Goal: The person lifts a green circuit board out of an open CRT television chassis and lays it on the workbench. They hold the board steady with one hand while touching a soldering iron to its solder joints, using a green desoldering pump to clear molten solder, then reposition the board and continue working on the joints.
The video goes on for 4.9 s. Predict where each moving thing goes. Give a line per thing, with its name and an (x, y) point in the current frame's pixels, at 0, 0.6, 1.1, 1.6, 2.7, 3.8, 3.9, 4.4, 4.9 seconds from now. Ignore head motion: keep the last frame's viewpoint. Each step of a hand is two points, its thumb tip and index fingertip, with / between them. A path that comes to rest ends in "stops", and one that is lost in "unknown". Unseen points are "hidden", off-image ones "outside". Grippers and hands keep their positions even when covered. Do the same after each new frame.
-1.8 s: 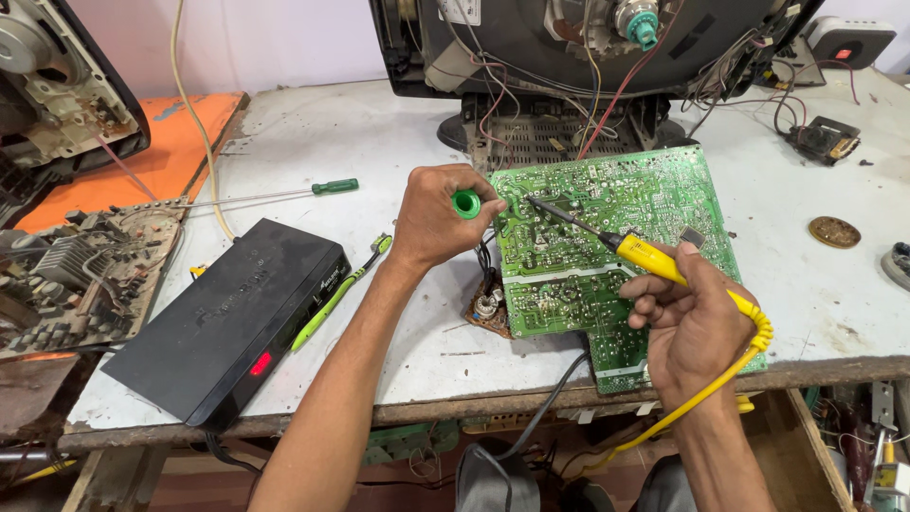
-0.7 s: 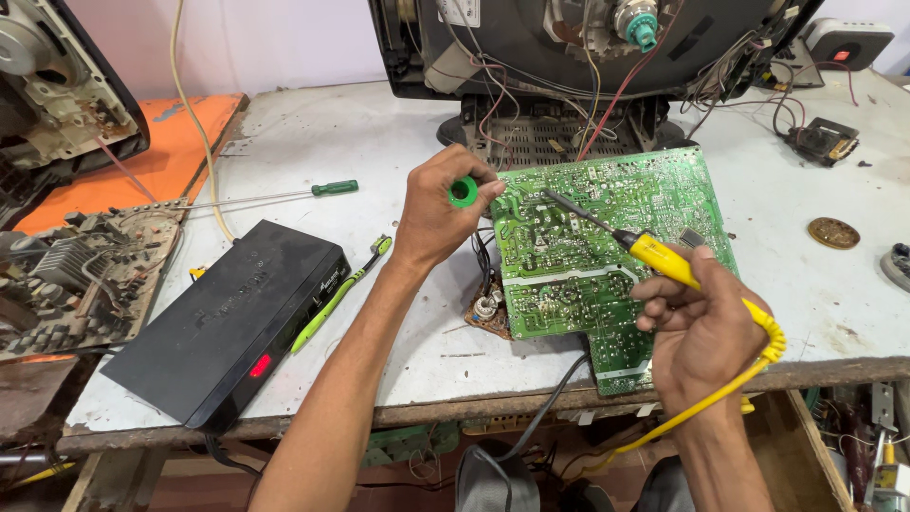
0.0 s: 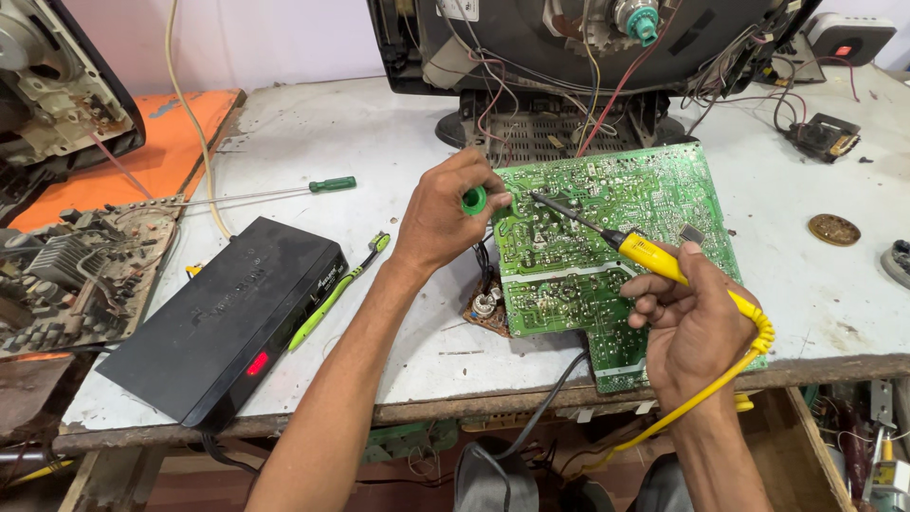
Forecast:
yellow soldering iron: (644, 252) (643, 253) (643, 254) (639, 255) (648, 256) (633, 262) (626, 265) (623, 269) (613, 271)
green tubular desoldering tool: (473, 199) (479, 202) (485, 202) (467, 185) (483, 192) (489, 193) (489, 194) (493, 195) (498, 195)
left hand: (508, 201)/(498, 195) (507, 201)/(500, 199) (508, 201)/(502, 195) (503, 183)/(501, 169) (491, 196)/(500, 162) (495, 196)/(507, 165) (495, 197)/(508, 165) (499, 198)/(510, 164) (504, 197)/(515, 166)
right hand: (693, 248)/(655, 252) (691, 248)/(654, 253) (690, 251)/(651, 251) (685, 251)/(650, 253) (687, 258)/(672, 261) (665, 265)/(656, 263) (652, 272)/(649, 269) (637, 277)/(645, 267) (621, 289)/(635, 274)

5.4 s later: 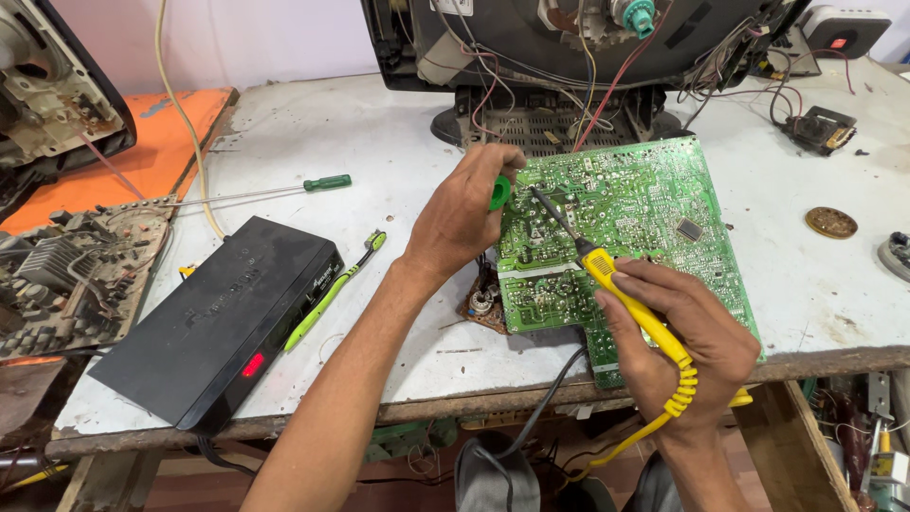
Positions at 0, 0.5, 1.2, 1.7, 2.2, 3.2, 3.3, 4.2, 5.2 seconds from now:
yellow soldering iron: (601, 267) (598, 268) (598, 268) (596, 268) (597, 269) (607, 270) (603, 267) (610, 267) (629, 292)
green tubular desoldering tool: (499, 192) (502, 193) (507, 193) (478, 174) (472, 174) (485, 195) (487, 195) (483, 193) (495, 212)
left hand: (496, 197)/(515, 164) (496, 195)/(519, 161) (499, 193)/(524, 161) (496, 171)/(492, 143) (490, 169)/(484, 142) (497, 198)/(505, 163) (495, 197)/(505, 163) (489, 197)/(504, 165) (501, 217)/(522, 183)
right hand: (605, 292)/(620, 276) (603, 295)/(615, 276) (603, 295)/(615, 276) (600, 293)/(614, 277) (601, 292)/(614, 277) (615, 291)/(630, 277) (613, 290)/(628, 276) (620, 288)/(634, 275) (646, 300)/(655, 303)

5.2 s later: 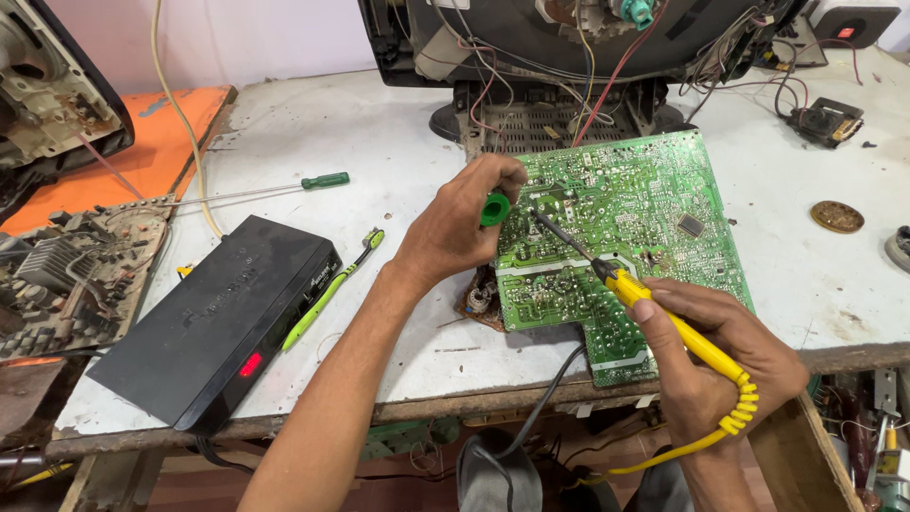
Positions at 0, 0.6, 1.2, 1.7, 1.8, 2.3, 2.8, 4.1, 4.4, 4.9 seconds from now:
yellow soldering iron: (628, 289) (628, 289) (627, 288) (617, 289) (616, 290) (629, 293) (632, 296) (640, 294) (628, 296) (649, 293)
green tubular desoldering tool: (493, 209) (496, 210) (497, 211) (502, 213) (501, 213) (479, 192) (508, 209) (471, 182) stops
left hand: (499, 214)/(520, 179) (495, 217)/(521, 179) (497, 218)/(525, 182) (502, 219)/(528, 182) (502, 219)/(529, 181) (502, 195)/(497, 165) (513, 212)/(519, 181) (484, 181)/(475, 144) stops
right hand: (646, 297)/(655, 300) (643, 298)/(654, 300) (638, 301)/(651, 296) (626, 308)/(641, 295) (626, 308)/(642, 298) (640, 312)/(657, 304) (643, 308)/(655, 309) (651, 312)/(663, 305) (633, 317)/(647, 299) (661, 308)/(677, 299)

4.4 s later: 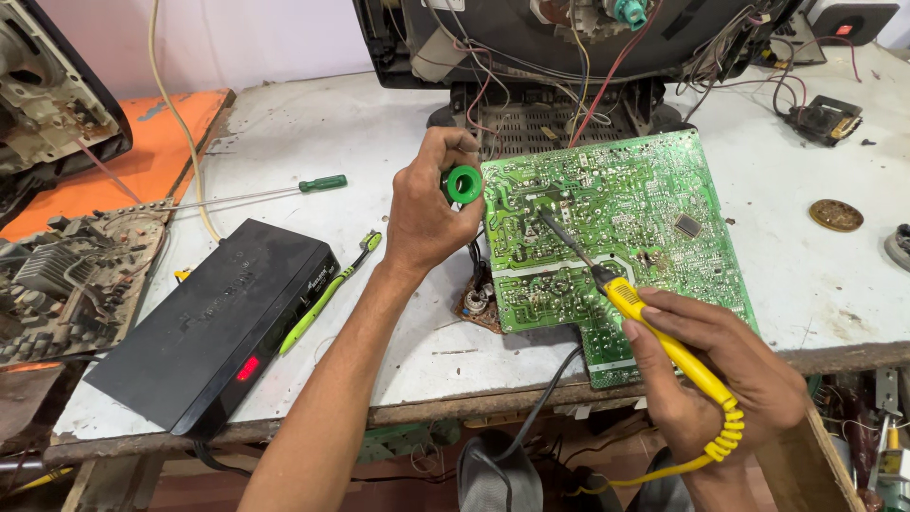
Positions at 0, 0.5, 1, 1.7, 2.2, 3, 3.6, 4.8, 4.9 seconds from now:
yellow soldering iron: (624, 297) (645, 294) (648, 293) (647, 293) (648, 291) (647, 290) (655, 288) (666, 288) (664, 286)
right hand: (629, 318)/(643, 300) (657, 309)/(674, 300) (658, 306)/(675, 298) (656, 306)/(673, 297) (657, 305)/(672, 297) (661, 304)/(674, 297) (672, 294)/(685, 277) (689, 292)/(699, 288) (692, 291)/(697, 289)

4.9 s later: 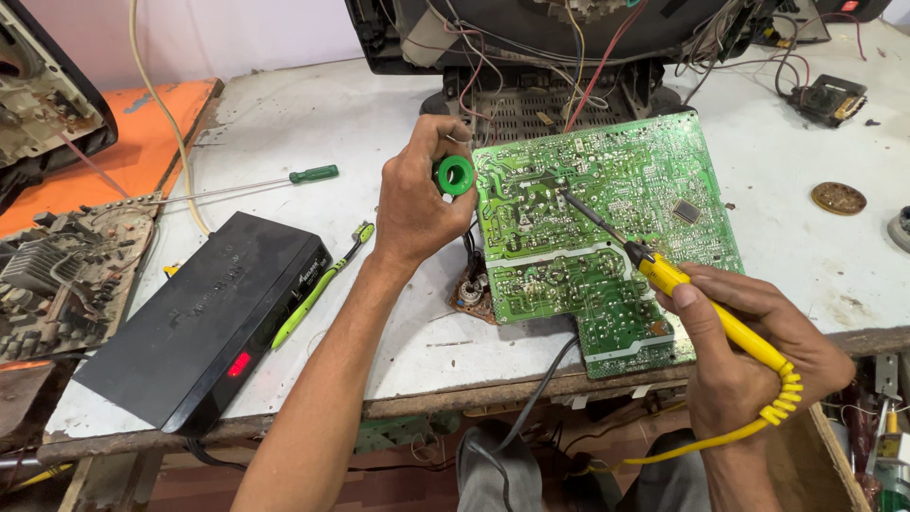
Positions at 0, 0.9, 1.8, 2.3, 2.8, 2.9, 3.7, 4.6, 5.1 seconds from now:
yellow soldering iron: (661, 273) (662, 274) (680, 268) stops
green tubular desoldering tool: (455, 175) (454, 175) (455, 175) (455, 175) (499, 191) (527, 195) (529, 192) (537, 195) (539, 195)
left hand: (469, 173)/(460, 135) (468, 173)/(459, 134) (467, 174)/(460, 136) (467, 174)/(461, 135) (509, 183)/(518, 153) (522, 192)/(532, 158) (536, 190)/(544, 151) (541, 193)/(553, 156) (544, 194)/(556, 158)
right hand: (690, 279)/(695, 276) (687, 276)/(695, 273) (722, 274)/(719, 275) (726, 271)/(721, 273) (726, 270)/(720, 272) (728, 268)/(721, 271) (725, 268)/(719, 270) stops

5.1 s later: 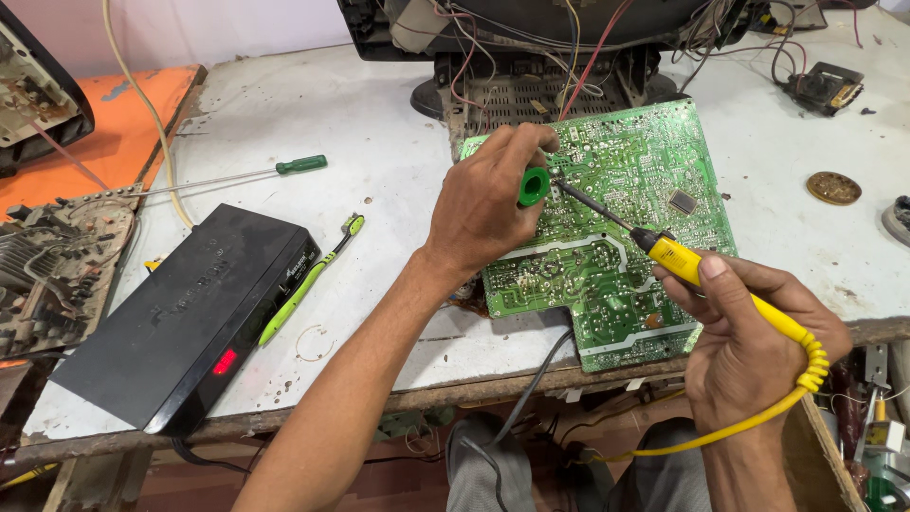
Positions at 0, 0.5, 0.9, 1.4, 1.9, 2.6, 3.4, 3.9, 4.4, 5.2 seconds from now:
green tubular desoldering tool: (533, 185) (527, 182) (525, 182) (523, 181) (520, 179) (520, 178) (518, 178) (516, 177) (507, 177) (474, 159)
left hand: (538, 184)/(550, 146) (533, 179)/(545, 143) (528, 179)/(542, 140) (529, 179)/(539, 140) (524, 176)/(535, 138) (526, 178)/(535, 139) (523, 176)/(531, 138) (522, 175)/(531, 139) (514, 176)/(520, 134) (486, 150)/(476, 114)
right hand: (716, 259)/(717, 263) (711, 259)/(707, 264) (706, 258)/(712, 255) (710, 262)/(717, 258) (707, 257)/(713, 254) (710, 256)/(716, 254) (711, 253)/(716, 251) (711, 257)/(711, 259) (733, 268)/(730, 270) (712, 250)/(711, 248)

